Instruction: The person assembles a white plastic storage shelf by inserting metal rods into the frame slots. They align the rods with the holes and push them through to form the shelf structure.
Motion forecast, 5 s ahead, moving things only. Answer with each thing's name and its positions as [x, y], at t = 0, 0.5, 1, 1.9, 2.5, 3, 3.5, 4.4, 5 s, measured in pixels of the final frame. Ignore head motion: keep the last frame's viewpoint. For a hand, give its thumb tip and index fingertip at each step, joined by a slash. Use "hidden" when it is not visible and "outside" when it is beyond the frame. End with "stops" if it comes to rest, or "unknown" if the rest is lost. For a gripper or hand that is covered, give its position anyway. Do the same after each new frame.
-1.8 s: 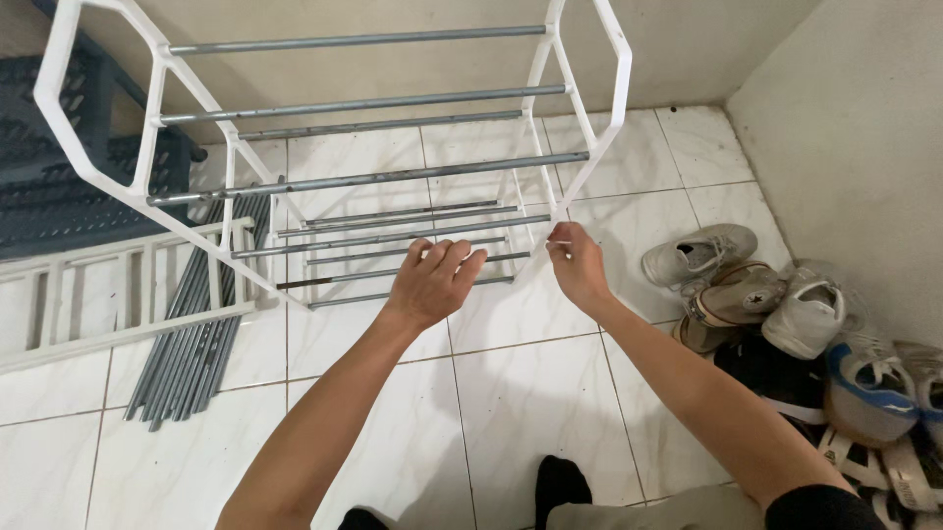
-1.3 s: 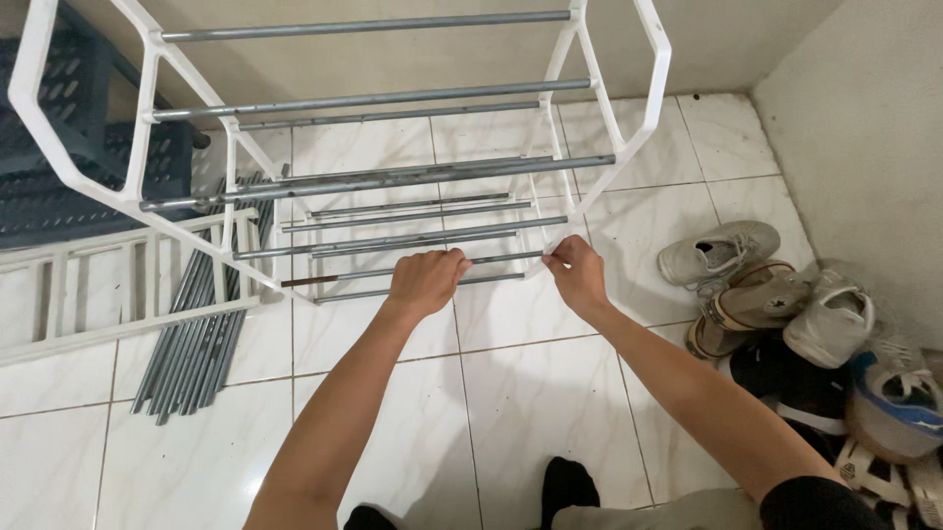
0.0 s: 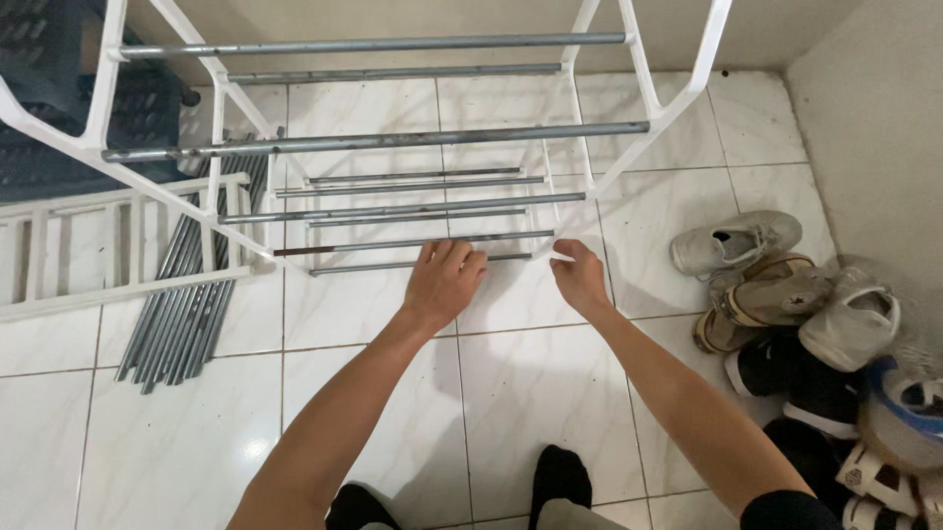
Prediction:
white shelf rack with metal rods: [401, 147] [409, 160] [408, 159] [370, 189] [370, 189] [370, 189] [439, 182] [463, 175] [500, 163]
left hand: [485, 273]/[481, 258] [456, 276]/[455, 263] [461, 267]/[463, 269] [460, 292]/[466, 266] [324, 284]/[325, 284] [339, 270]/[329, 259] [356, 264]/[341, 264] [355, 265]/[339, 263] [365, 284]/[363, 271]
right hand: [557, 259]/[560, 241] [537, 260]/[541, 251] [531, 260]/[533, 258] [481, 284]/[476, 277] [389, 284]/[373, 253] [443, 267]/[438, 251] [418, 263]/[419, 254] [410, 256]/[414, 251] [423, 278]/[423, 268]

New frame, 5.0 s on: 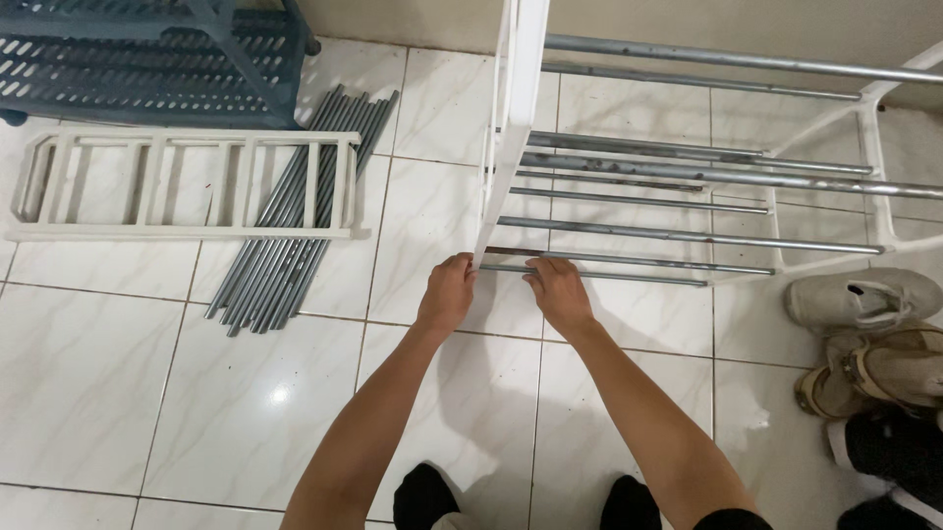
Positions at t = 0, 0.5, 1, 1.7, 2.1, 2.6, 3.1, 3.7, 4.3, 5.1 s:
white shelf rack with metal rods: [678, 174] [677, 183] [687, 163] [722, 167] [720, 155] [712, 152] [769, 163] [773, 142] [788, 145] [748, 126]
left hand: [472, 273]/[471, 258] [473, 270]/[471, 268] [471, 272]/[473, 259] [499, 238]/[487, 198] [495, 223]/[489, 200] [494, 220]/[488, 193] [520, 197]/[493, 137] [519, 160]/[513, 112] [521, 171]/[514, 120] [627, 233]/[654, 183]
right hand: [529, 277]/[530, 267] [529, 276]/[529, 274] [522, 278]/[518, 265] [591, 235]/[587, 225] [598, 227]/[593, 226] [581, 223]/[590, 222] [624, 228]/[622, 230] [648, 149]/[662, 159] [646, 157]/[660, 146] [788, 238]/[816, 193]

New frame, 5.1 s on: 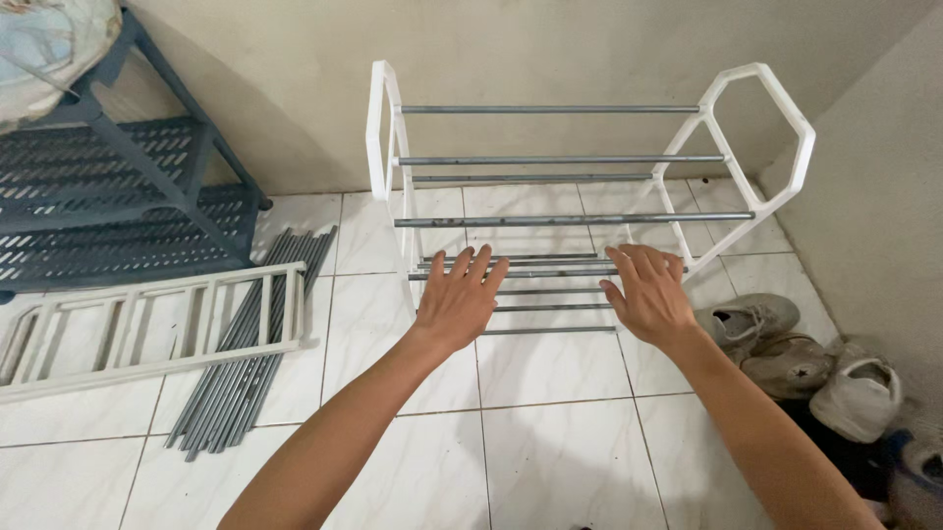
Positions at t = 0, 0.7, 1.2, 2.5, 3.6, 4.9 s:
white shelf rack with metal rods: [553, 213] [558, 151] [544, 129] [573, 139] stops
white plastic side frame: [150, 330] [150, 330] [150, 330] [150, 330] [175, 331] [450, 308]
left hand: [490, 300]/[498, 261] [514, 207]/[515, 208] [518, 173]/[517, 175] [324, 252]/[329, 254] [211, 331]/[203, 327] [464, 322]/[449, 317]
right hand: [606, 285]/[610, 250] [613, 212]/[608, 198] [607, 179]/[603, 171] [376, 273]/[362, 259] [275, 354]/[274, 341] [461, 275]/[475, 282]

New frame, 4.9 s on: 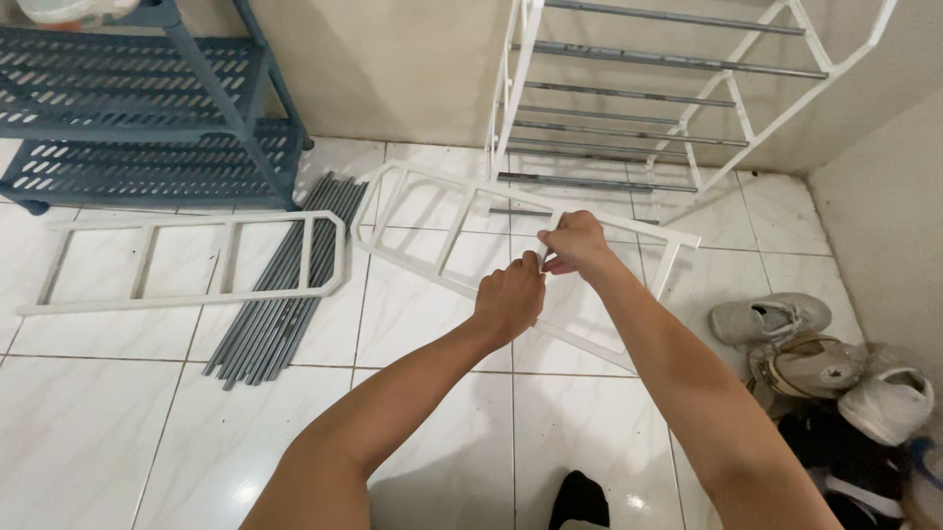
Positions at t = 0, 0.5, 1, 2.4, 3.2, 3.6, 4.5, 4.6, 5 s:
white plastic side frame: [516, 265] [527, 260] [540, 255] [515, 318] [518, 309] stops
white plastic side frame: [189, 262] [189, 262] [189, 262] [189, 262] [189, 262] [189, 262] [211, 263] [208, 262] [201, 260]
bundle of gray metal rods: [286, 280] [286, 280] [286, 280] [286, 280] [286, 280] [286, 280] [306, 271] [307, 273] [322, 264]
left hand: [544, 280]/[528, 274] [500, 226]/[506, 191] [533, 263]/[515, 256] [494, 361]/[493, 341] [464, 325]/[464, 308] [386, 304]/[386, 292] [284, 307]/[261, 308] [288, 315]/[262, 313] [334, 323]/[297, 302]
right hand: [540, 233]/[552, 242] [598, 237]/[595, 234] [626, 244]/[636, 255] [568, 345]/[578, 318] [500, 320]/[499, 304] [430, 315]/[426, 297] [349, 285]/[370, 270] [347, 283]/[366, 269] [346, 285]/[357, 270]

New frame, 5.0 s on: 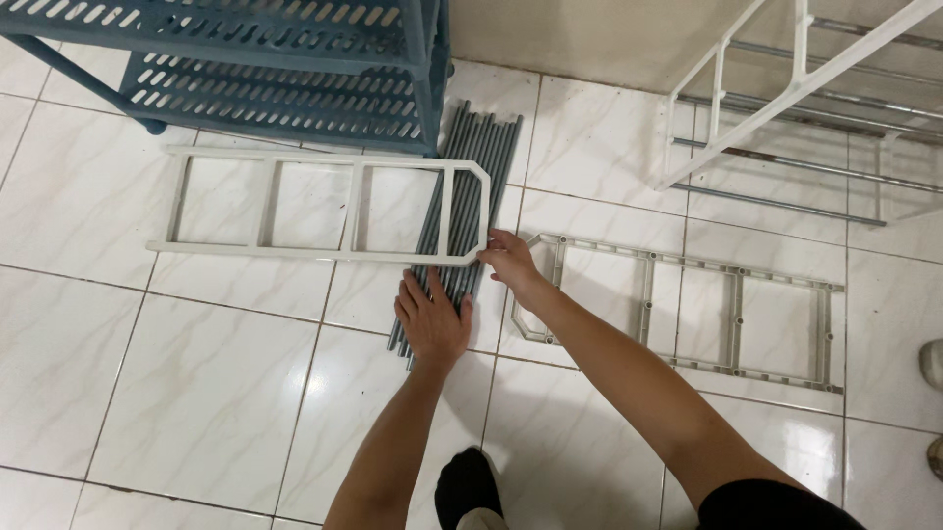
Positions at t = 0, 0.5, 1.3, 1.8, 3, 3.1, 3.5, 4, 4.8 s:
white plastic side frame: [321, 206] [317, 208] [308, 206] [286, 203] [264, 211] stops
bundle of gray metal rods: [457, 228] [494, 225] [492, 230] [500, 234] [485, 250] stops
gray metal rod: hidden hidden hidden [453, 223] [502, 198] [524, 181] [655, 163] [929, 147] [929, 210]
left hand: [467, 299]/[426, 269] [510, 302]/[469, 269] [463, 295]/[457, 254] [433, 281]/[430, 251] [502, 271]/[488, 248] [525, 272]/[512, 247] [637, 282]/[628, 252] [778, 281]/[796, 256] [738, 356]/[731, 317]
right hand: [480, 255]/[487, 235] [488, 275]/[486, 236] [475, 303]/[465, 270] [460, 311]/[446, 285] [518, 247]/[513, 229] [535, 248]/[532, 229] [636, 270]/[632, 246] [781, 266]/[783, 254] [828, 295]/[837, 291]

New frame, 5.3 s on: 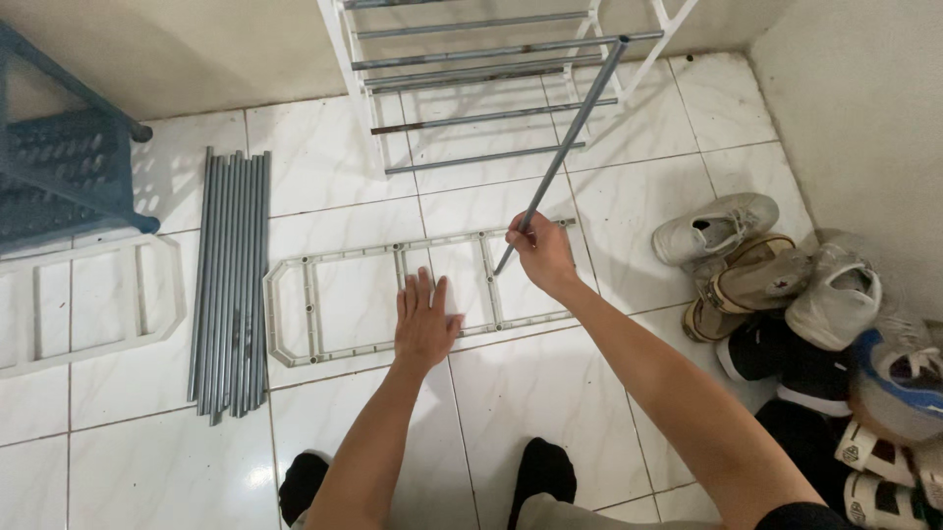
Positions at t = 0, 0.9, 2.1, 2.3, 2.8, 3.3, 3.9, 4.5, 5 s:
gray metal rod: [563, 153] [677, 136] [664, 166] [671, 174] [659, 120] [654, 132] stops
left hand: [459, 317]/[440, 277] [502, 302]/[492, 233] [502, 303]/[492, 235] [502, 303]/[492, 234] [504, 304]/[491, 232] [502, 303]/[491, 232] [503, 304]/[490, 233] [501, 303]/[489, 232] [476, 284]/[479, 229]
right hand: [510, 232]/[514, 230] [597, 192]/[592, 188] [595, 202]/[586, 198] [596, 203]/[586, 198] [589, 184]/[586, 183] [587, 186]/[587, 183] [582, 195]/[582, 190] [584, 192]/[586, 186] [513, 251]/[535, 227]

